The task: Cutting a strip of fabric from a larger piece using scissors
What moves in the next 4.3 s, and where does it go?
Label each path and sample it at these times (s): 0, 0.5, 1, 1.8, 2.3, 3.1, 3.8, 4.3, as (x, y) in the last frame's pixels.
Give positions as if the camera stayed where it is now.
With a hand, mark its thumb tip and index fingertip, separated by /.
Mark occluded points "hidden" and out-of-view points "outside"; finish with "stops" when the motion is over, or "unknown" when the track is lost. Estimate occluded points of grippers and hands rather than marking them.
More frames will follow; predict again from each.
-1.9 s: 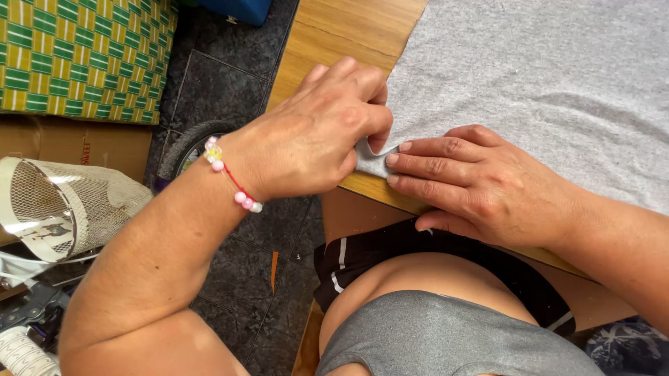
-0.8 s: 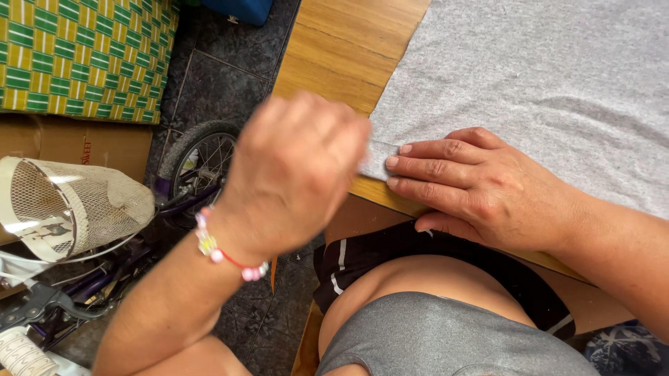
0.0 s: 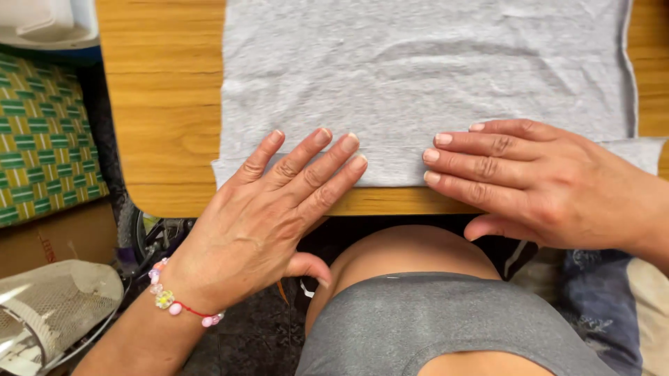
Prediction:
light gray fabric piece: (418, 57) (418, 57) outside outside outside outside outside (393, 34)
left hand: (331, 289)/(361, 163) (358, 291)/(412, 162) (528, 271)/(626, 166) (496, 271)/(617, 170) (493, 268)/(619, 172) (492, 267)/(623, 172) (491, 266)/(619, 171) (466, 281)/(506, 150)
right hand: (463, 238)/(429, 180) (509, 261)/(478, 191) (645, 153)/outside outside outside outside (571, 274)/(650, 147) (527, 287)/(583, 153)

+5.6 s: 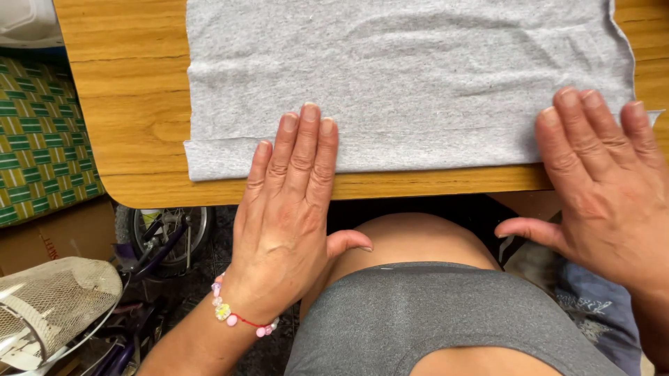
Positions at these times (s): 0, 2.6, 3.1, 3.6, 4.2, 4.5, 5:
light gray fabric piece: (408, 57) outside outside outside (378, 27) (377, 34) (373, 40)
left hand: (378, 252)/(330, 127) (518, 269)/(633, 155) (508, 263)/(633, 150) (524, 326)/(661, 207) (538, 223)/(617, 186) stops

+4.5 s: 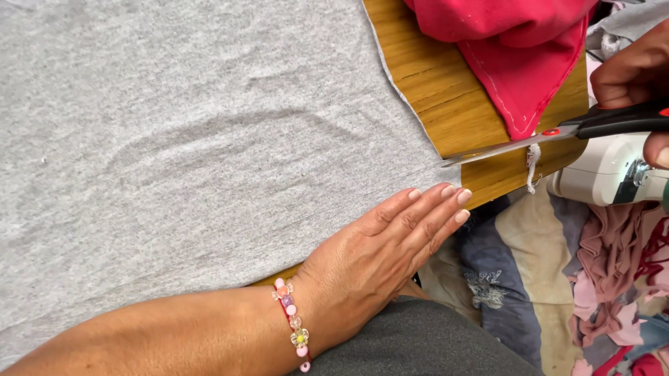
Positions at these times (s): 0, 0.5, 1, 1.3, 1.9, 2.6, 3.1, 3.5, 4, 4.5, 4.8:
light gray fabric piece: (188, 115) (188, 120) (191, 122) (194, 124) (194, 125) (194, 128) (192, 125) stops
scissors with black and red handles: (553, 133) (534, 142) (517, 150) (516, 149) (522, 145) (518, 146) (511, 147) (513, 142) (502, 146) stops

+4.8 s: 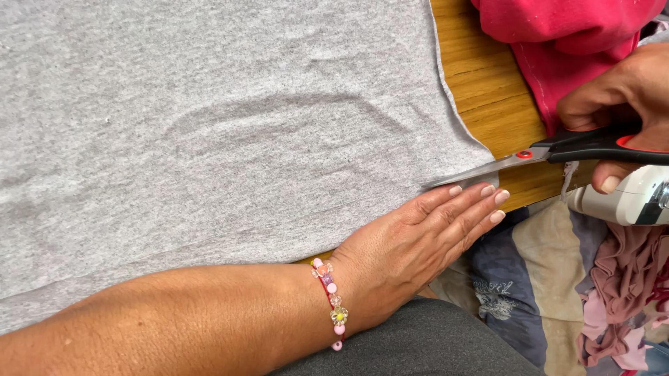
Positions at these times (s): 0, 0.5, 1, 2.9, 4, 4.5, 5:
light gray fabric piece: (230, 104) (226, 106) (228, 104) (332, 91) (481, 169) (481, 169) (218, 47)
scissors with black and red handles: (525, 156) (519, 160) (520, 160) (504, 136) (541, 71) (506, 103) (459, 151)
left hand: (444, 254)/(503, 217) (446, 255)/(503, 217) (445, 255)/(505, 217) (414, 326)/(440, 194) unknown
right hand: (593, 192)/(623, 137) (591, 203)/(606, 148) (585, 199)/(604, 147) (529, 208)/(541, 173) (550, 89)/(535, 90) (509, 159)/(528, 125) (522, 210)/(531, 149)

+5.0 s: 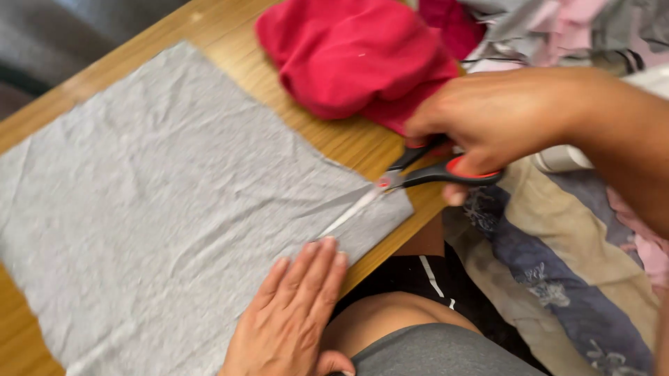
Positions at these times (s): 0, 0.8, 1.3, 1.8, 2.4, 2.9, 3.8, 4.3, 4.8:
light gray fabric piece: (167, 209) (171, 216) (183, 216) (187, 214) stops
scissors with black and red handles: (385, 184) (469, 126) (470, 133) (449, 145) (450, 145) (455, 150) (446, 154) (447, 152) (442, 157)
left hand: (364, 375)/(340, 257) (345, 279)/(371, 228) (347, 284)/(373, 233) (355, 288)/(383, 241) stops
right hand: (454, 207)/(436, 157) (528, 142)/(540, 96) (545, 140)/(540, 98) (510, 149)/(500, 110) (508, 151)/(509, 108) (513, 159)/(512, 116) (507, 171)/(500, 120) (505, 165)/(501, 116) (496, 173)/(492, 117)

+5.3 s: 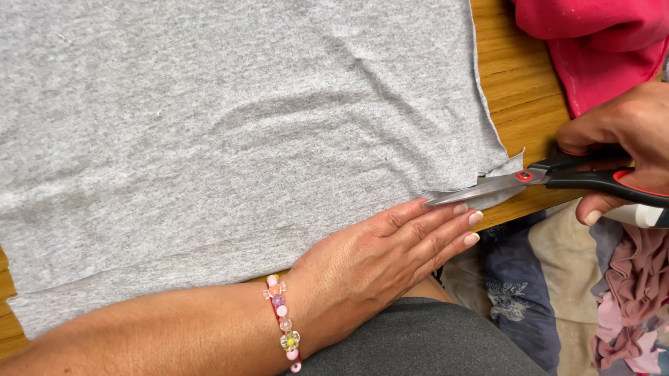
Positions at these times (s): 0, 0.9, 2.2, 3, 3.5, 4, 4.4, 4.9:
scissors with black and red handles: (524, 176) (521, 174) (505, 179) (493, 183) (485, 184) (480, 188) (476, 186) (468, 185)
right hand: (577, 223)/(609, 162) (571, 218)/(612, 162) (559, 228)/(588, 166) (544, 232)/(570, 171) (539, 234)/(567, 171) (534, 241)/(559, 172) (525, 234)/(552, 173) (517, 234)/(550, 170)

